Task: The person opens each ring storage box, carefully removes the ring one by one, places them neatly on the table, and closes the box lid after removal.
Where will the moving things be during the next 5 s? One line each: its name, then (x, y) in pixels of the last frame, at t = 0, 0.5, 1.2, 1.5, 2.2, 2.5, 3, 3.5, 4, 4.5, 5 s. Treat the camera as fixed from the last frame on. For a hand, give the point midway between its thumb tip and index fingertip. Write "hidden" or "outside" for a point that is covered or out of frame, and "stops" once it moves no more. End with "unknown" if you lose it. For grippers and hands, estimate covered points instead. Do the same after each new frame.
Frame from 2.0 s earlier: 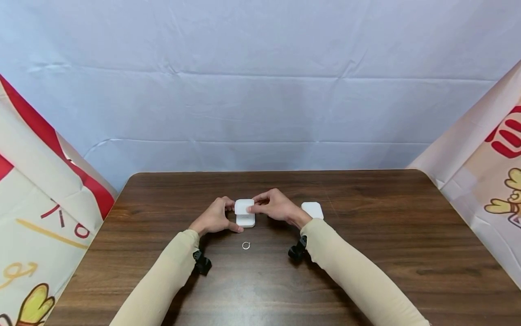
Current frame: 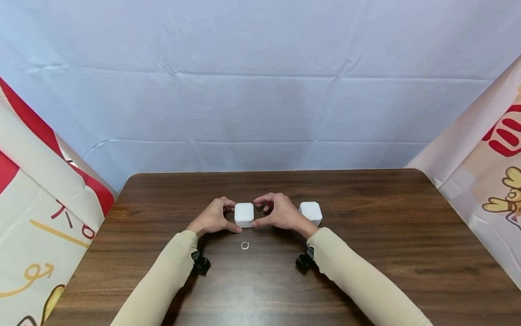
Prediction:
left hand: (248, 219) (246, 217) (256, 205) (274, 207) (301, 213) (306, 212) (311, 211) stops
right hand: (259, 213) (274, 210) (314, 205) (327, 209) (325, 216) (322, 216) (319, 216) stops

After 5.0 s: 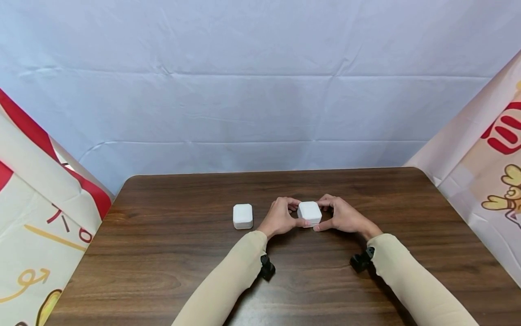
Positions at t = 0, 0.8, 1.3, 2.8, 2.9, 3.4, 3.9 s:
left hand: (312, 212) (312, 211) (312, 209) (311, 203) (311, 203) (310, 201) (310, 199)

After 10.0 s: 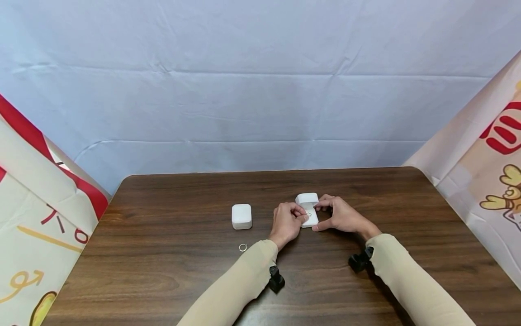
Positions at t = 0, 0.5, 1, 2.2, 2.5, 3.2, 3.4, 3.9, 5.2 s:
silver ring: (309, 215) (309, 215) (309, 214) (313, 219) (315, 226) (316, 250) stops
left hand: (313, 216) (312, 216) (312, 216) (318, 219) (319, 227) (320, 253) stops

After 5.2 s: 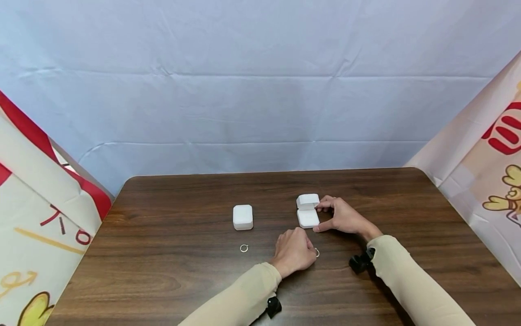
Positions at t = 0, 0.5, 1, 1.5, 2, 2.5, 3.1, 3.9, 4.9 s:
left hand: (319, 253) (321, 232) (316, 216) (308, 201) (307, 197) (309, 197) (310, 198) (312, 202) (313, 207)

